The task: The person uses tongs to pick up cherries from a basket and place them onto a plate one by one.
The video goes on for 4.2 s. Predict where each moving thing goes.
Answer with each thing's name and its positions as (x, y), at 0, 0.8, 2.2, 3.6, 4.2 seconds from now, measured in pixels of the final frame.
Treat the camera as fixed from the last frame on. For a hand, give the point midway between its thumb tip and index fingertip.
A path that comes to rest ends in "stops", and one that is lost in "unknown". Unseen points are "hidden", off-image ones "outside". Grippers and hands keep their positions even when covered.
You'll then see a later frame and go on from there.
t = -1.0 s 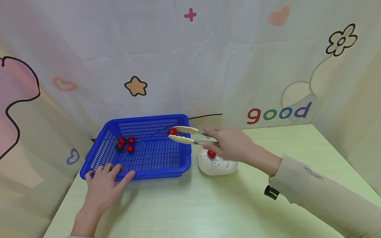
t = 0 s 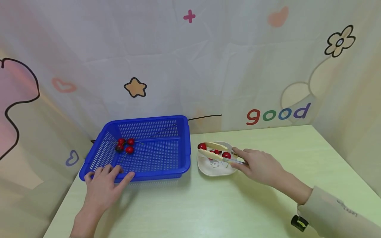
cream-tipped metal tongs: (221, 153) (222, 153) (186, 135) (151, 147) (148, 152)
right hand: (232, 155) (231, 155) (196, 137) (162, 147) (159, 154)

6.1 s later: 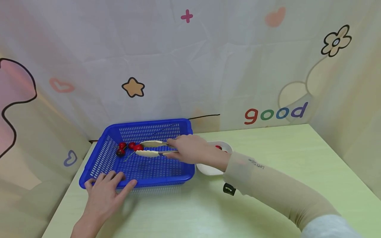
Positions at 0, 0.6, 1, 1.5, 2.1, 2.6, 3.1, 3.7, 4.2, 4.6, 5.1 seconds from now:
cream-tipped metal tongs: (160, 149) (179, 138) (197, 136) (220, 139) (232, 147) (232, 148) (228, 138) (206, 131) (184, 131) (170, 134) (160, 137)
red cherry: (139, 148) (157, 134) (177, 130) (199, 133) (212, 143) (209, 149) stops
right hand: (172, 150) (191, 140) (209, 140) (229, 143) (239, 150) (240, 151) (235, 145) (216, 138) (193, 134) (180, 134) (170, 138)

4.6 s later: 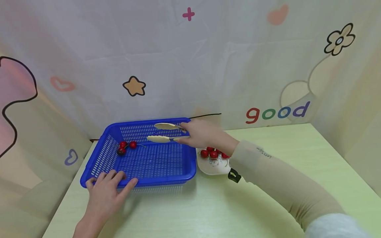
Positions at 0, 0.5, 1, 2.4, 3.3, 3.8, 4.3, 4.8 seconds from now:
cream-tipped metal tongs: (171, 133) (161, 136) (157, 140) (144, 148) (154, 145) (167, 146) (189, 145) (215, 149)
red cherry: (133, 145) (133, 145) (133, 145) (133, 149) (139, 145) (148, 145) (170, 140) (194, 141)
right hand: (181, 133) (171, 137) (167, 141) (156, 150) (166, 146) (179, 146) (205, 148) (226, 151)

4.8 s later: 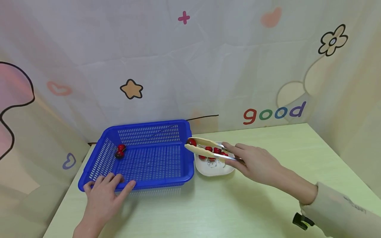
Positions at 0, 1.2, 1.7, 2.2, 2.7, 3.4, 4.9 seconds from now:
cream-tipped metal tongs: (212, 150) (220, 158) (223, 142) (200, 135) (179, 138) (159, 143) (135, 143)
red cherry: (191, 143) (204, 164) stops
right hand: (223, 152) (228, 158) (229, 145) (209, 138) (189, 138) (167, 141) (147, 144)

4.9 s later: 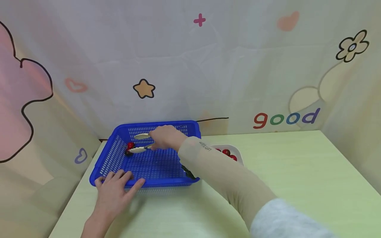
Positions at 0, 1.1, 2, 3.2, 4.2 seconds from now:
cream-tipped metal tongs: (145, 142) (141, 147) (159, 146) (171, 139) (200, 142)
red cherry: (131, 145) (135, 146) (148, 148) (154, 140) (180, 139)
right hand: (157, 143) (155, 147) (171, 145) (181, 137) (213, 145)

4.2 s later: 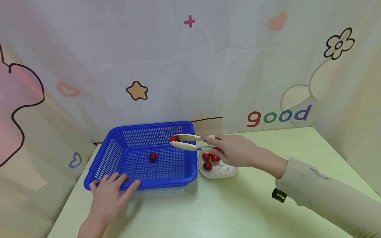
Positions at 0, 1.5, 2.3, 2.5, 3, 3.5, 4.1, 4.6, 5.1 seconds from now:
cream-tipped metal tongs: (194, 142) (241, 167) (229, 151) (218, 148) (188, 148) (170, 150) (162, 156) (164, 157) (166, 153)
red cherry: (174, 139) (220, 163) (217, 172) stops
right hand: (207, 145) (248, 166) (238, 154) (228, 150) (200, 148) (180, 149) (172, 152) (175, 155) (176, 152)

